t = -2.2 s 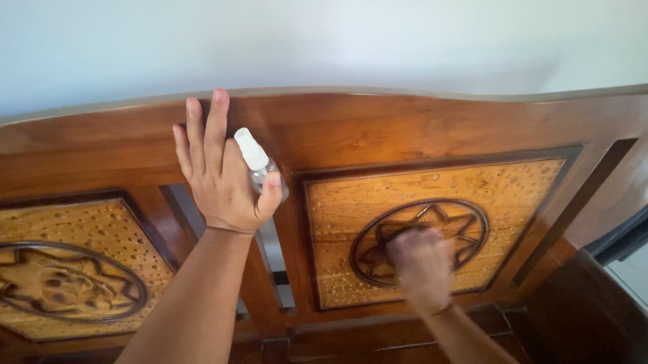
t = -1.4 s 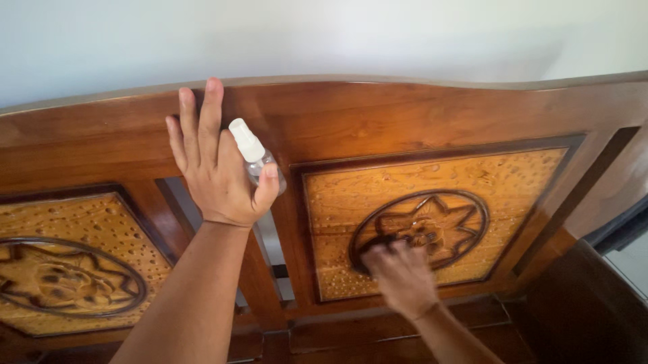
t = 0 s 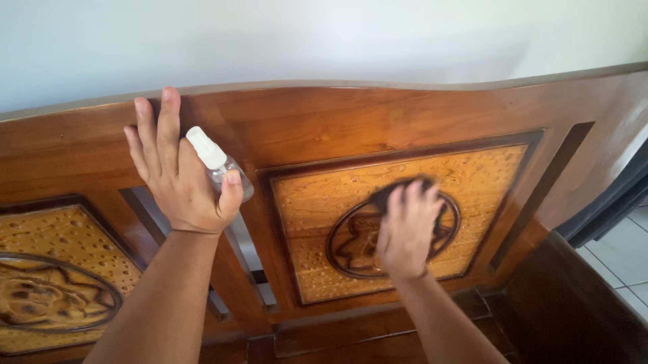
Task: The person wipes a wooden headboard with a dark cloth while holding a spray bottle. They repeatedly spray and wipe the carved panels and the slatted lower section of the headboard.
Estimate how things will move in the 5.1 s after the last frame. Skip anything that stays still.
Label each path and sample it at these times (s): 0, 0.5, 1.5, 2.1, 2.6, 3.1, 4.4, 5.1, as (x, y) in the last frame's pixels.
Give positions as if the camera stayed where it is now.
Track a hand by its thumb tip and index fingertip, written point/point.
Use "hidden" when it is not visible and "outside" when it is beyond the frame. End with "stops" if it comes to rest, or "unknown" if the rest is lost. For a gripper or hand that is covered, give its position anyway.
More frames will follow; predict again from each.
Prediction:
dark cloth: (401, 194) (483, 168) (434, 166) (473, 169) (462, 191) (468, 187) (349, 144) (375, 107)
right hand: (394, 210)/(402, 188) (466, 180)/(495, 157) (422, 181)/(435, 158) (459, 184)/(477, 157) (452, 203)/(448, 178) (457, 202)/(447, 177) (345, 165)/(349, 128) (360, 135)/(378, 95)

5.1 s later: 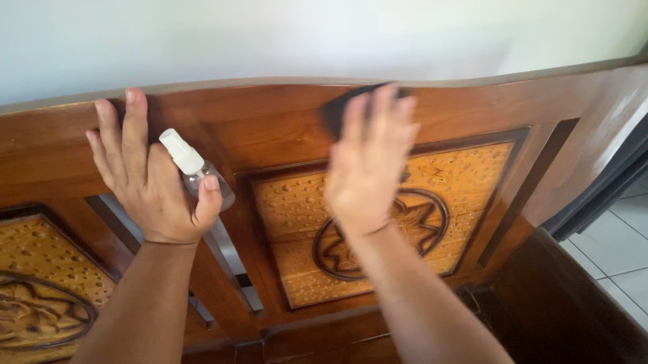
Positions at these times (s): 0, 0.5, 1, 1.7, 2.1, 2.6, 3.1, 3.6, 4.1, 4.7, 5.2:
dark cloth: (356, 111) (411, 189) (284, 218) (302, 143) (359, 239) (296, 164) (368, 232) (310, 187) (398, 210) (295, 216) (430, 180)
right hand: (341, 141)/(359, 99) (398, 197)/(409, 180) (264, 240)/(252, 216) (296, 182)/(302, 138) (356, 252)/(353, 243) (295, 192)/(300, 153) (373, 244)/(367, 233) (310, 210)/(305, 183) (392, 217)/(393, 200) (308, 231)/(283, 213) (410, 193)/(430, 166)

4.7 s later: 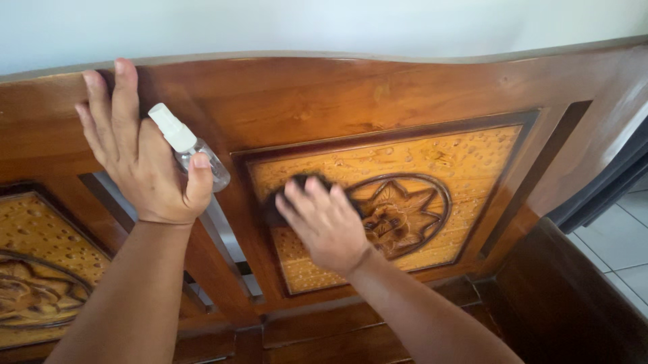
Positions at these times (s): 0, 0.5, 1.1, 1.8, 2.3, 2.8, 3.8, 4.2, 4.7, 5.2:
small clear spray bottle with white cap: (188, 148) (193, 151) (194, 147) (193, 146) (172, 157) (295, 244) (276, 274) (285, 291) (288, 291) (245, 246)
dark cloth: (297, 200) (434, 166) (333, 243) (306, 208) (374, 227) (346, 246) (349, 280) (360, 293) (369, 294) (397, 281)
left hand: (196, 147)/(179, 128) (200, 150)/(182, 136) (203, 147)/(183, 132) (199, 145)/(181, 131) (182, 152)/(171, 144) (286, 235)/(304, 240) (292, 251)/(291, 270) (307, 270)/(299, 284) (303, 272)/(302, 283) (271, 233)/(260, 227)
right hand: (309, 216)/(284, 196) (413, 179)/(434, 151) (342, 249)/(320, 237) (309, 222)/(287, 203) (398, 221)/(388, 194) (368, 225)/(340, 212) (376, 258)/(346, 245) (383, 273)/(353, 260) (395, 276)/(363, 258) (435, 254)/(402, 232)

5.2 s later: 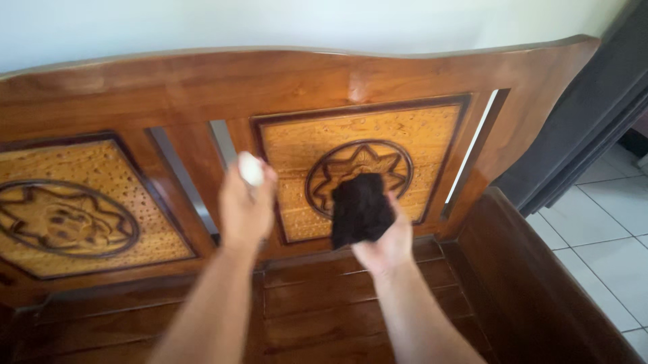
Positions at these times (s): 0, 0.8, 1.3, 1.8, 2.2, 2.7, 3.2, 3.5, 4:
small clear spray bottle with white cap: (251, 177) (206, 94) stops
dark cloth: (360, 210) (366, 150) (300, 111) (387, 92) (294, 151) (353, 111) (300, 187) (377, 124) (300, 153)
left hand: (269, 167)/(262, 166) (217, 81)/(207, 87) (215, 81)/(207, 91) (212, 83)/(204, 89) (214, 83)/(208, 84) (212, 85)/(207, 90) stops
right hand: (387, 190)/(365, 175) (362, 158)/(356, 142) (295, 121)/(292, 98) (372, 104)/(389, 74) (289, 174)/(274, 149) (345, 120)/(348, 101) (303, 198)/(281, 183) (371, 136)/(380, 117) (294, 169)/(288, 147)

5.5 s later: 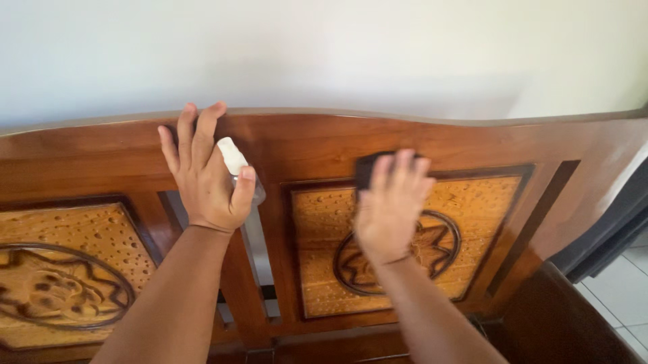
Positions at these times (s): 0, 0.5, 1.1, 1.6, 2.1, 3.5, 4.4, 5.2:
dark cloth: (383, 172) (344, 270) (308, 239) (443, 189) (348, 248) (434, 158) (419, 166) (413, 172)
right hand: (364, 191)/(386, 160) (358, 283)/(344, 260) (310, 263)/(291, 237) (427, 195)/(453, 166) (355, 261)/(333, 242) (418, 178)/(444, 150) (400, 187)/(422, 158) (396, 185)/(417, 155)

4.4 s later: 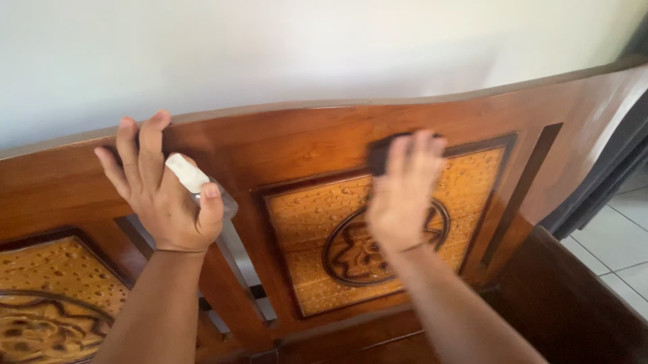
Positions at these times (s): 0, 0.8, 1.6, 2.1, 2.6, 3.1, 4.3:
dark cloth: (397, 155) (391, 163) (438, 186) (322, 201) (459, 168) (327, 223) (357, 232)
right hand: (381, 178)/(399, 146) (375, 178)/(393, 144) (431, 195)/(440, 167) (322, 217)/(306, 196) (435, 178)/(457, 144) (328, 239)/(316, 219) (367, 244)/(347, 229)

